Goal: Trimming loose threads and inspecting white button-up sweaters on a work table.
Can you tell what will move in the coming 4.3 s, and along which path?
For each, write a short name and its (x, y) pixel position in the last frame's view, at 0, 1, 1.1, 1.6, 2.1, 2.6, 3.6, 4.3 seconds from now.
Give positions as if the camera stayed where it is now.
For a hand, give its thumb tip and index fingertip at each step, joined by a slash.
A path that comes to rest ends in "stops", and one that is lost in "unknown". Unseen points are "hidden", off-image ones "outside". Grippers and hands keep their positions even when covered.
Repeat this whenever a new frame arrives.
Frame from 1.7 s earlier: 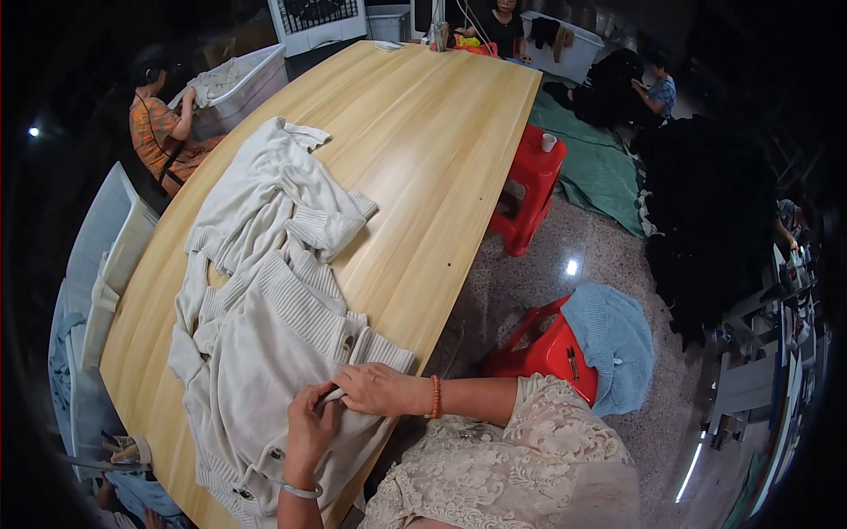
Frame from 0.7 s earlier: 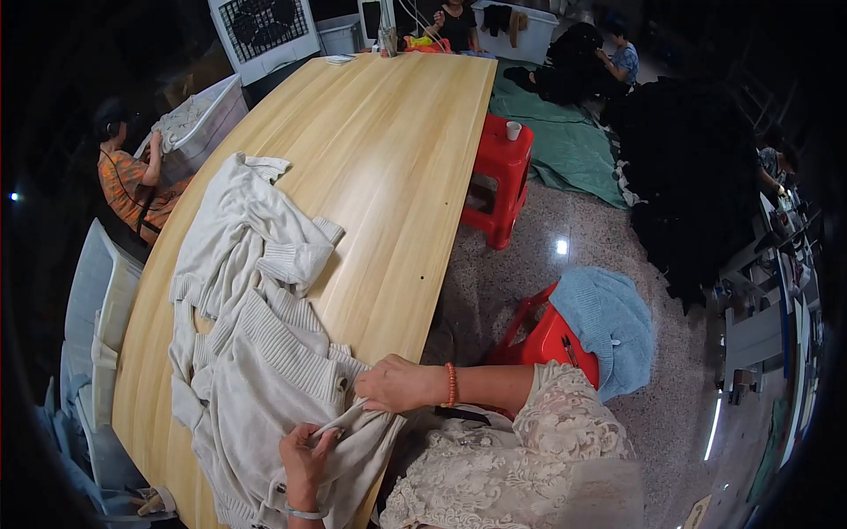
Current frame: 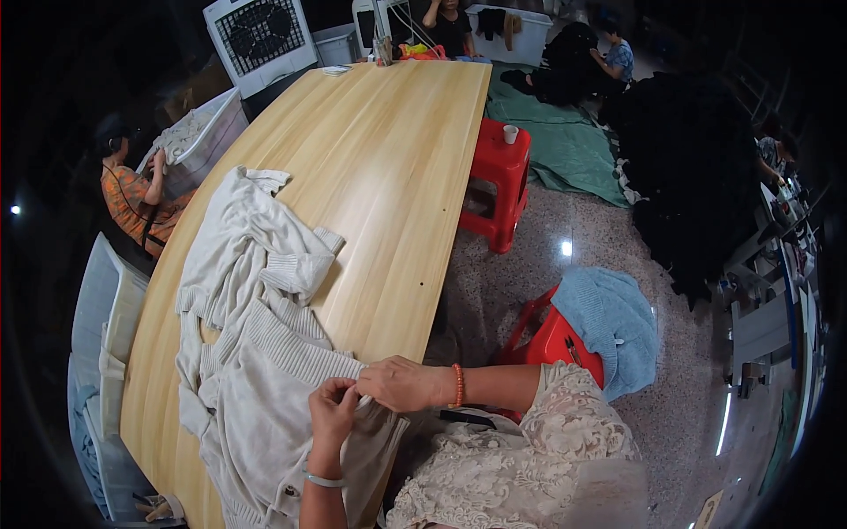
white button-up cardigan: (285, 417) (288, 433) (288, 434) (288, 423) (287, 422) (280, 407) (143, 264) hidden
white button-up cardigan: hidden hidden hidden hidden (362, 463) (362, 463) (362, 463) (281, 469)
left hand: (355, 385)/(353, 383) (350, 410)/(353, 400) (350, 411)/(354, 401) (318, 402)/(326, 395) (328, 445)/(293, 415) (370, 451)/(352, 418) unknown
right hand: (373, 392)/(370, 388) (374, 396)/(360, 396) (374, 398)/(361, 398) (344, 362)/(348, 349) (373, 330)/(368, 314) (327, 422)/(299, 358) (358, 308)/(346, 288) (349, 373)/(324, 376)

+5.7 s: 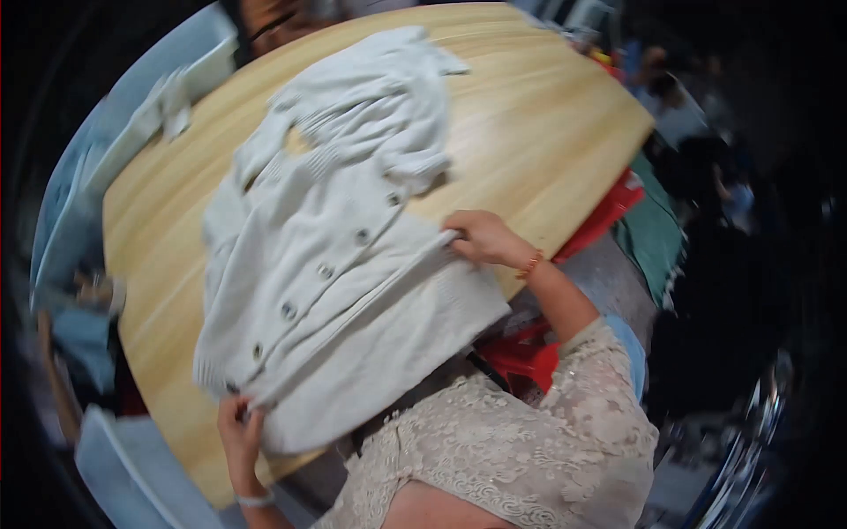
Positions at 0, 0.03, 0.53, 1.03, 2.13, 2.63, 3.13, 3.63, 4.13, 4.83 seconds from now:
white button-up cardigan: (331, 291) (337, 297) (353, 279) (355, 288) (313, 314) (311, 314) (339, 293) (346, 305) (355, 294) (322, 318)
left hand: (262, 407)/(251, 401) (263, 411)/(254, 407) (270, 410)/(264, 408) (280, 413)/(277, 410) (263, 388)/(252, 379) (290, 397)/(291, 393) (320, 420)/(296, 388) (281, 417)/(276, 398) (281, 412)/(286, 405) (317, 416)/(309, 390)
right hand: (455, 244)/(449, 233) (455, 236)/(449, 227) (300, 404)/(283, 388) (303, 420)/(304, 409) (310, 414)/(301, 405) (314, 408)/(287, 392) (316, 407)/(302, 388) (306, 416)/(294, 402) (311, 405)/(302, 396) (333, 404)/(327, 399)

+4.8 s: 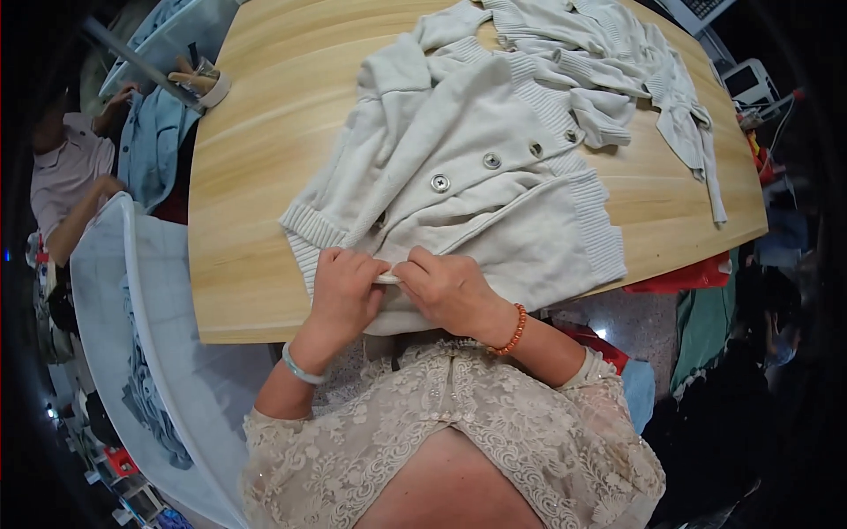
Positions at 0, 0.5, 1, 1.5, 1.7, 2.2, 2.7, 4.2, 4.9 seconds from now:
white button-up cardigan: (457, 192) (464, 188) (476, 178) (476, 188) (472, 191) (477, 192) (478, 195) (472, 195) (467, 198)
left hand: (378, 288)/(391, 257) (374, 211)/(375, 195) (394, 230)/(394, 227) (368, 251)/(377, 225) (366, 237)/(375, 225) (371, 233)/(376, 232) (365, 236)/(351, 229) (403, 226)/(416, 218) (396, 206)/(400, 195)
right hand: (410, 284)/(407, 275) (400, 268)/(399, 255) (408, 261)/(406, 245) (389, 254)/(393, 225) (389, 252)/(393, 230) (407, 246)/(399, 236) (453, 250)/(448, 242) (433, 239)/(429, 218) (479, 240)/(478, 232)

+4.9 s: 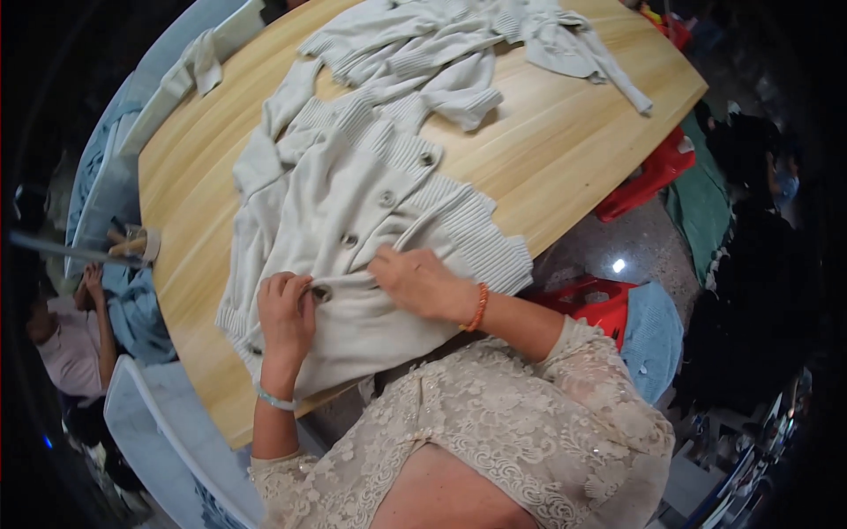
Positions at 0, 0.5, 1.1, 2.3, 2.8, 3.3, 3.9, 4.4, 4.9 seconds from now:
white button-up cardigan: (357, 251) (365, 245) (366, 252) (355, 266) (355, 264) (342, 253) (351, 271) (345, 263) (359, 258)
left hand: (306, 290)/(303, 281) (344, 263)/(339, 249) (344, 261)/(341, 263) (339, 289)/(344, 286) (352, 262)/(351, 253) (390, 235)/(388, 234) (377, 260)/(378, 243) (381, 253)/(388, 246) (383, 244)/(385, 234)
right hand: (387, 279)/(383, 273) (370, 279)/(370, 271) (361, 287)/(363, 262) (374, 295)/(366, 288) (417, 254)/(412, 247) (407, 259)/(402, 248) (402, 260)/(398, 242) (415, 246)/(406, 239) (448, 241)/(448, 231)

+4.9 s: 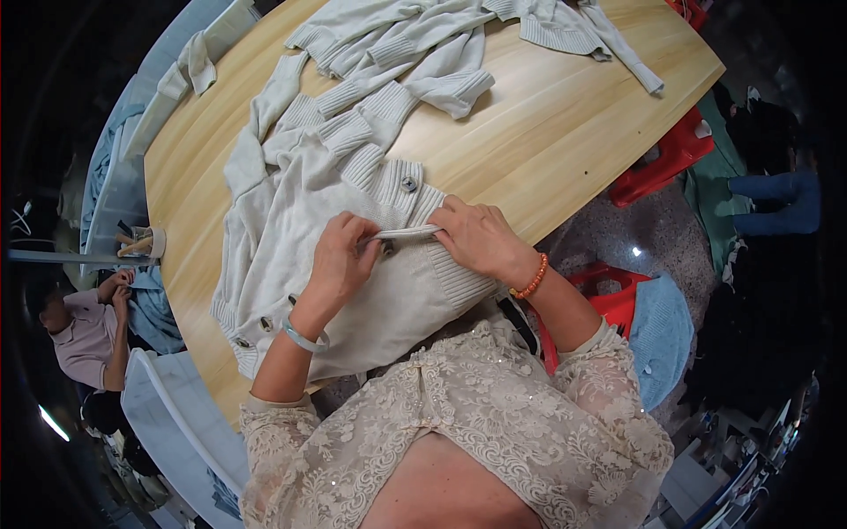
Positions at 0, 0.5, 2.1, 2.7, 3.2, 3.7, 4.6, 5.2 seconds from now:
white button-up cardigan: (347, 251) (351, 248) (340, 249) (330, 259) (342, 262) (295, 243) stops
red gun-shaped tool with metal nozzle: hidden hidden hidden hidden hidden (464, 297) (557, 272) (562, 273)
left hand: (371, 237)/(373, 227) (420, 201)/(414, 194) (411, 223)/(413, 212) (396, 223)/(392, 215) (332, 326)/(283, 273) (243, 290)/(212, 271) (255, 275)/(228, 263) (263, 284)/(242, 283)
right hand: (439, 234)/(439, 223) (446, 223)/(440, 217) (427, 231)/(429, 227) (450, 230)/(439, 202) (450, 307)/(445, 293) (500, 298)/(504, 297) (576, 280)/(575, 276) (580, 280)/(576, 271)

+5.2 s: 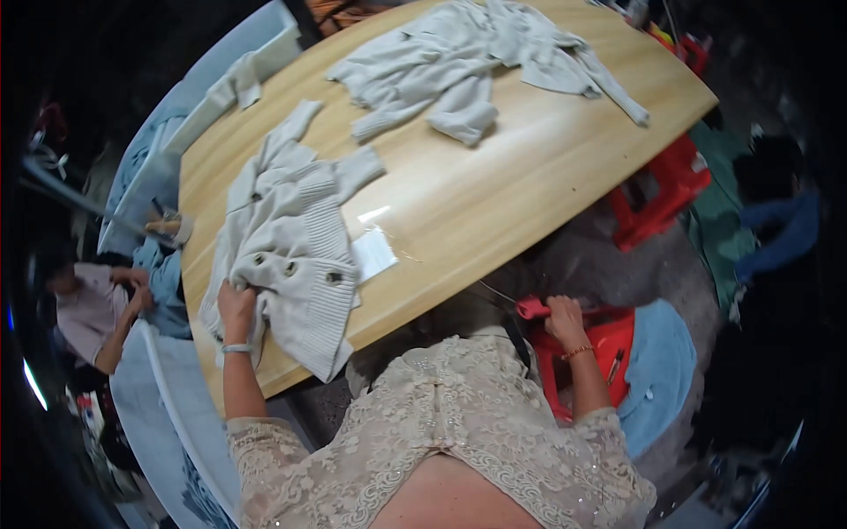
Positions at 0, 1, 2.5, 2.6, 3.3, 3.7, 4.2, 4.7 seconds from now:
white button-up cardigan: (285, 251) (297, 245) (313, 293) (309, 294) (343, 247) outside hidden hidden
red gun-shaped tool with metal nozzle: (532, 308) (589, 255) (534, 126) (528, 125) (538, 125) (539, 127) (518, 116) (501, 95)
left hand: (253, 285)/(237, 282) (257, 287)/(244, 281) (304, 337)/(277, 337) (303, 338)/(276, 340) (276, 242)/(282, 252) outside/(191, 8) (496, 123)/(509, 88) (506, 119)/(518, 110)
right hand: (550, 316)/(547, 306) (588, 260)/(596, 242) (549, 140)/(547, 123) (545, 140)/(542, 123) (546, 141)/(544, 124) (548, 143)/(546, 126) (528, 132)/(528, 117) (603, 127)/(608, 122)

